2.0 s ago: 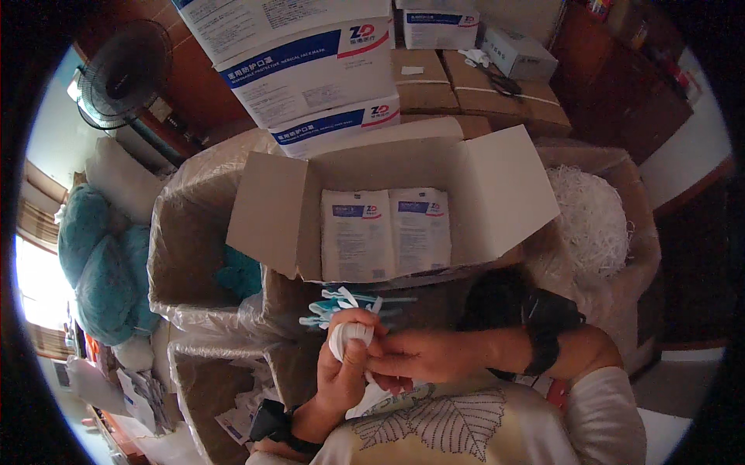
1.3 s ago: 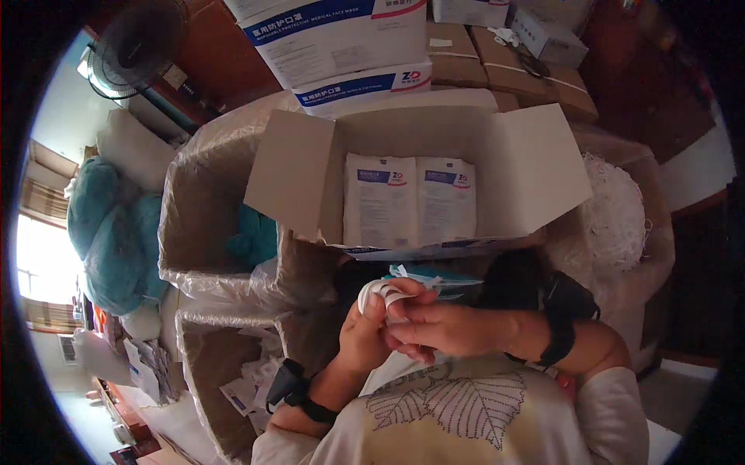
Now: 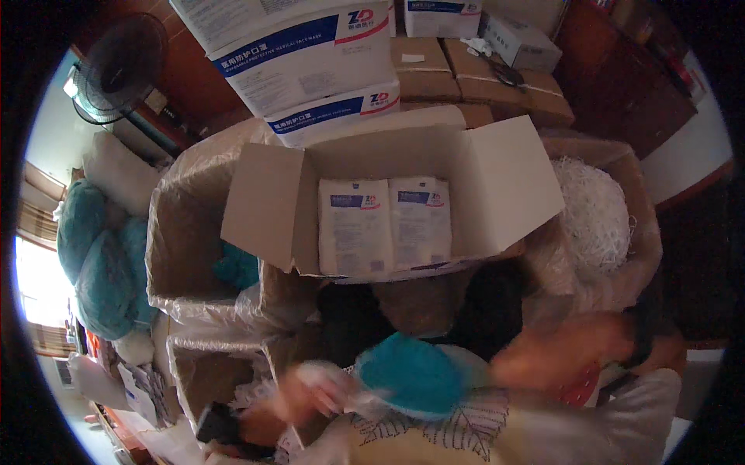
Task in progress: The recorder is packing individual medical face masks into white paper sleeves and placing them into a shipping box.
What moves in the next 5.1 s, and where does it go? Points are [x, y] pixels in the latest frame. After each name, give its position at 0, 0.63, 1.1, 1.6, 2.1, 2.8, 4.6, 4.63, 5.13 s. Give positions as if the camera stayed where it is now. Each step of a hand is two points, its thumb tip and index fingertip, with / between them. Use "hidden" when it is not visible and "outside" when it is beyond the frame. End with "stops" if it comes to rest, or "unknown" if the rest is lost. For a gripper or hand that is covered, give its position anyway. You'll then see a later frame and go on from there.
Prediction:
stack of teal face masks: [410, 374] [409, 287] [385, 282] [363, 283] [362, 296] [388, 299] [336, 336] [339, 331] [371, 327]
bunch of white elastic straps: [326, 381] [354, 302] [350, 297] [351, 297] [362, 301] [364, 312] [323, 349] [327, 345] [355, 333]
left hand: [310, 370]/[327, 389] [334, 291]/[355, 289] [331, 298]/[363, 289] [335, 302]/[368, 282] [347, 303]/[384, 293] [333, 296]/[361, 292] [275, 340]/[299, 366] [276, 334]/[299, 360] [305, 325]/[327, 355]
right hand: [498, 395]/[503, 387] [384, 330]/[376, 325] [363, 329]/[363, 315] [360, 324]/[358, 318] [365, 321]/[370, 340] [371, 336]/[380, 356] [445, 327]/[439, 327] [441, 323]/[436, 320] [371, 347]/[373, 292]

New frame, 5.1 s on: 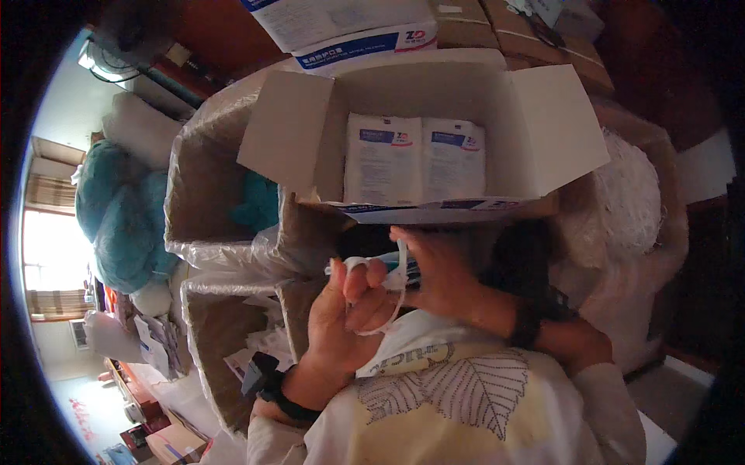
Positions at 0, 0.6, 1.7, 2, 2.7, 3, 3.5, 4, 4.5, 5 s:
stack of teal face masks: [393, 267] [377, 308] [406, 309] [397, 314] [363, 335] [322, 324] [363, 301] [382, 338] [394, 367] [243, 233]
bunch of white elastic straps: [375, 271] [396, 265] [412, 249] [410, 227] [513, 265] [394, 268] [397, 274] [426, 310] [420, 318] [515, 284]
left hand: [320, 259]/[342, 294] [317, 294]/[323, 275] [382, 289]/[373, 271] [375, 293]/[369, 276] [334, 298]/[347, 288] [372, 274]/[394, 264] [305, 276]/[314, 261] [399, 322]/[387, 286] [394, 350]/[401, 338] [221, 231]/[239, 222]
right hand: [391, 293]/[398, 231] [396, 315]/[387, 295] [404, 268]/[394, 271] [394, 256]/[391, 260] [541, 277]/[538, 270] [413, 311]/[392, 265] [403, 306]/[405, 290] [441, 322]/[440, 314] [427, 317]/[409, 320] [519, 289]/[506, 288]

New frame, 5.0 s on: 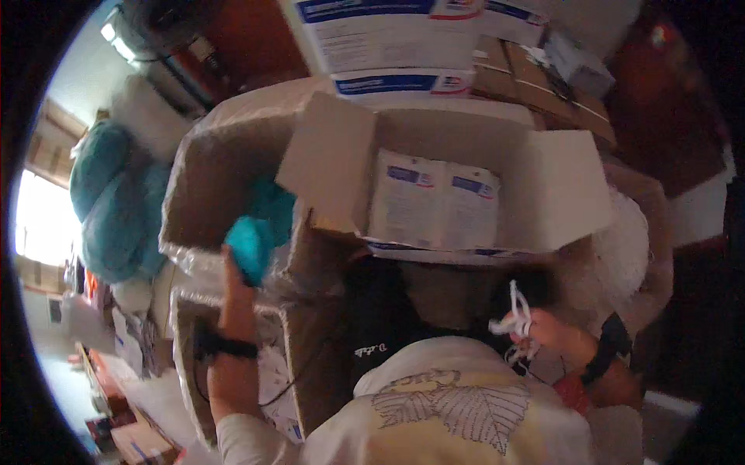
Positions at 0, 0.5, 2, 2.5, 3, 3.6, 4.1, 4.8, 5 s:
stack of white paper mask sleeves: [470, 208] [470, 208] [469, 197] [460, 206] [485, 171] [463, 186] [410, 225] [351, 271] [354, 271]
left hand: [227, 242]/[245, 235] [222, 217]/[225, 204] [431, 260]/[438, 249] [438, 261]/[443, 250] [437, 258]/[440, 244] [438, 209]/[408, 170] [369, 266]/[385, 217] [322, 293]/[336, 239] [328, 297]/[333, 240]
right hand: [519, 328]/[506, 327] [664, 209]/[666, 201] [480, 187]/[478, 191] [472, 205]/[479, 202] [507, 166]/[514, 147] [526, 199]/[542, 139] [478, 270]/[492, 207] [432, 336]/[438, 315] [424, 325]/[435, 308]

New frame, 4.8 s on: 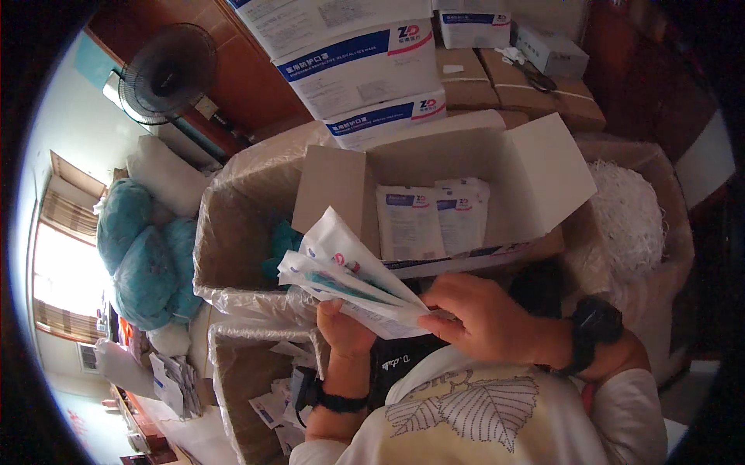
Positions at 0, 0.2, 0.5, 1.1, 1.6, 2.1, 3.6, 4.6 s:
stack of white paper mask sleeves: [355, 282] [359, 283] [372, 306] [412, 357] [410, 355] [400, 360] [407, 356] [396, 338]
left hand: [335, 304]/[343, 259] [339, 307]/[341, 262] [310, 328]/[286, 301] [397, 337]/[394, 332] [399, 335]/[396, 332] [389, 328]/[389, 329] [389, 314]/[394, 322] [378, 312]/[376, 314]
right hand: [427, 327]/[429, 307] [419, 318]/[429, 304] [427, 309]/[431, 302] [427, 321]/[426, 307] [420, 333]/[430, 319] [426, 341]/[426, 328] [424, 339]/[421, 328] [425, 357]/[423, 330]

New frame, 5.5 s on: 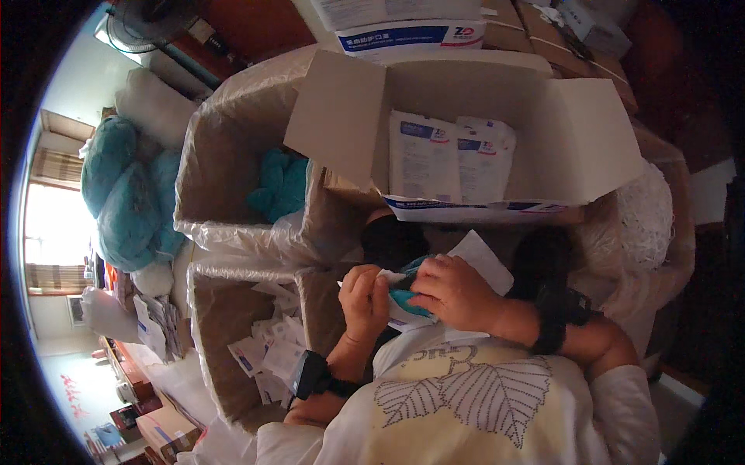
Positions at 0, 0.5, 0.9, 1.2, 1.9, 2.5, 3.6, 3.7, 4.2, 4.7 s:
stack of white paper mask sleeves: [402, 298] [401, 297] [409, 295] [398, 293] [396, 286] [393, 281] [388, 299] [382, 296] [238, 309] hidden
stack of teal face masks: [411, 294] [440, 303] [487, 297] [444, 313] [478, 310] [447, 319] [426, 323] [421, 317] [554, 196] [446, 251]
left hand: [381, 277]/[382, 275] [392, 282]/[393, 282] [380, 277]/[378, 277] [383, 278]/[381, 278] [368, 285]/[363, 279] [367, 281]/[365, 276] [371, 278]/[371, 272] [362, 273]/[363, 269] [232, 336]/[214, 336] [363, 275]/[332, 186]
right hand: [416, 305]/[421, 293] [467, 281]/[467, 274] [500, 261]/[488, 240] [454, 287]/[447, 271] [463, 279]/[452, 259] [430, 287]/[433, 270] [405, 278]/[407, 275] [404, 273]/[406, 269] [524, 157]/[501, 156] [491, 206]/[486, 186]

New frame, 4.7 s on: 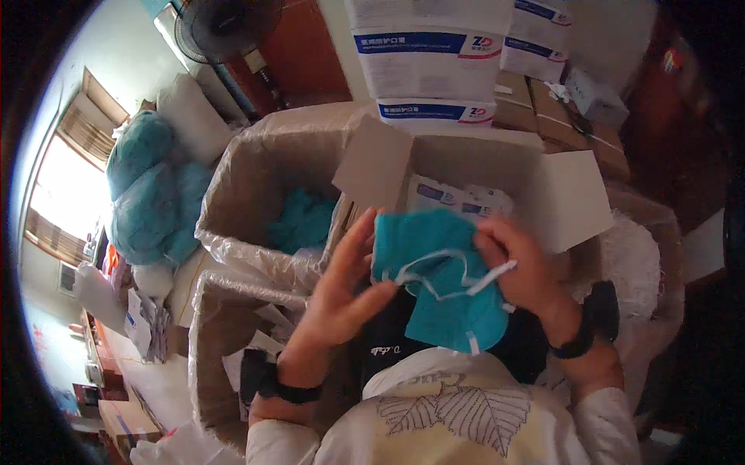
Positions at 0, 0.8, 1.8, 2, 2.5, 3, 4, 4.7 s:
stack of teal face masks: [442, 277] [476, 276] [472, 266] [470, 277] [462, 272] [460, 265] [553, 121] [556, 114]
left hand: [382, 279]/[369, 215] [425, 251]/[439, 244] [430, 281]/[439, 263] [436, 284]/[441, 262] [425, 265]/[431, 247] [433, 268]/[424, 241] [456, 240]/[463, 243] [491, 208]/[479, 105]
right hand: [478, 245]/[476, 231] [502, 249]/[498, 229] [511, 261]/[512, 251] [495, 258]/[498, 249] [485, 244]/[491, 234] [485, 245]/[486, 219] [574, 115]/[558, 103] [590, 102]/[565, 80]

